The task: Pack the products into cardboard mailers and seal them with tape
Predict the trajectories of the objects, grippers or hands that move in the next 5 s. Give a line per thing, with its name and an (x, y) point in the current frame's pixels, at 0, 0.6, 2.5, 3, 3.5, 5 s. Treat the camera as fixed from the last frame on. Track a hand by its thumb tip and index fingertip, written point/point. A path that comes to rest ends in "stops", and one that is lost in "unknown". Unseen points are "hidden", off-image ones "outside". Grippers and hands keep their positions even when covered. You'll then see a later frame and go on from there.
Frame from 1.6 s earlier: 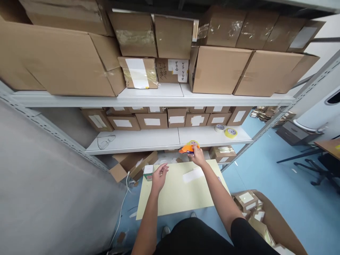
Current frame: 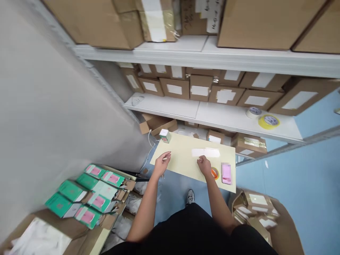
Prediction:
brown cardboard mailer with white label: hidden outside outside outside outside (132, 200)
left hand: (170, 156)/(170, 153) (91, 221)/(93, 212) outside outside outside (121, 204)/(126, 188)
right hand: (199, 160)/(199, 158) (131, 185)/(134, 174) outside outside outside (160, 209)/(165, 190)

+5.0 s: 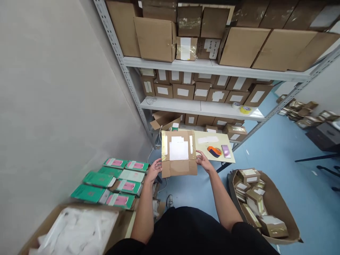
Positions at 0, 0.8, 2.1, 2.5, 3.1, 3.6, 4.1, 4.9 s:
brown cardboard mailer with white label: (179, 153) (189, 138) (195, 135) (193, 133) (189, 134) (189, 135) (189, 135) (185, 137)
left hand: (163, 168)/(161, 159) (176, 141)/(176, 137) (190, 123)/(187, 122) (187, 128)/(185, 125) (185, 133)/(183, 129) (183, 134)/(183, 132) (184, 133)/(184, 132) (180, 135)/(180, 134)
right hand: (196, 161)/(195, 151) (201, 147)/(201, 142) (202, 142)/(201, 142) (199, 138)/(201, 134) (196, 137)/(197, 135) (196, 138)/(198, 136) (200, 135)/(200, 137) (194, 135)/(194, 137)

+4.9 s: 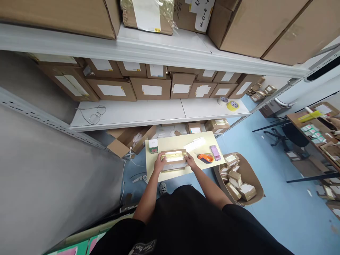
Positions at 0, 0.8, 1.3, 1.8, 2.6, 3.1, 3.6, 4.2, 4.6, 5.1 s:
orange and blue tape dispenser: (206, 158) (206, 158) (205, 156) (204, 156) (190, 158) (190, 158) (189, 160) (189, 157) stops
brown cardboard mailer with white label: (174, 160) (183, 161) (179, 160) (182, 161) (182, 162) stops
left hand: (165, 158)/(165, 155) (174, 155)/(168, 154) (173, 156)/(166, 155) (174, 156)/(167, 156) (177, 157)/(168, 155) (186, 147)/(186, 151) (182, 152)/(179, 151) (169, 161)/(168, 161) stops
right hand: (184, 154)/(184, 153) (195, 160)/(195, 155) (207, 161)/(206, 158) (204, 158)/(205, 156) (191, 161)/(189, 155) (192, 161)/(189, 155) (191, 162)/(189, 158) (189, 158)/(193, 157) (187, 157)/(190, 156) (187, 157)/(190, 156)

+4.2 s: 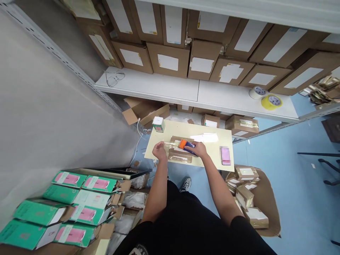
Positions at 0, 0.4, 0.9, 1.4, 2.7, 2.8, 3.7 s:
orange and blue tape dispenser: (186, 146) (186, 145) (185, 144) (185, 144) (186, 144) (189, 146) (212, 151)
left hand: (164, 142)/(163, 142) (166, 143)/(165, 143) (166, 144)/(165, 140) (171, 150)/(172, 140) stops
right hand: (185, 146)/(191, 148) (184, 145)/(189, 146) (183, 145)/(188, 146) (183, 145)/(188, 146) (182, 147)/(189, 145) (185, 147)/(192, 145) (198, 149)/(200, 149)

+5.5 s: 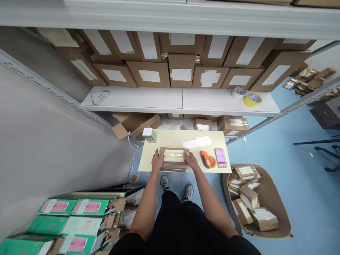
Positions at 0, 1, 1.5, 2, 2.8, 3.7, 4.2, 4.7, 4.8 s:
brown cardboard mailer with white label: (174, 159) (172, 149) (173, 150) (173, 149) (171, 151) (173, 155) (173, 165) (166, 177) (161, 182)
left hand: (162, 150)/(157, 149) (163, 154)/(155, 146) (161, 161)/(152, 149) (168, 158)/(168, 150) (168, 161)/(167, 156) (163, 169)/(165, 161) (166, 177)/(166, 174) unknown
right hand: (185, 152)/(187, 153) (184, 154)/(187, 146) (186, 163)/(189, 151) (179, 157)/(180, 147) (179, 162)/(182, 143) (177, 170)/(183, 152) (181, 173)/(184, 157) (176, 179)/(175, 163) (171, 182)/(168, 166)

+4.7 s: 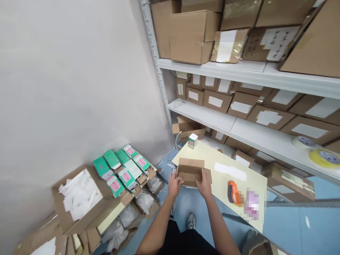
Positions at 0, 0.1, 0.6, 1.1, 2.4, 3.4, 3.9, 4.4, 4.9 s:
brown cardboard mailer with white label: (191, 173) (186, 173) (145, 199) (85, 247) (77, 248) (164, 178) (203, 166) (198, 148) (199, 152)
white foam wrapping piece: hidden hidden hidden hidden (58, 204) (164, 182) (201, 167) (197, 148) (200, 152)
right hand: (198, 180)/(203, 167) (193, 179)/(197, 165) (152, 189)/(149, 174) (79, 223)/(77, 209) (70, 202)/(70, 199) (175, 181)/(173, 171) (211, 170)/(212, 160) (201, 150)/(204, 143) (189, 138)/(195, 134)

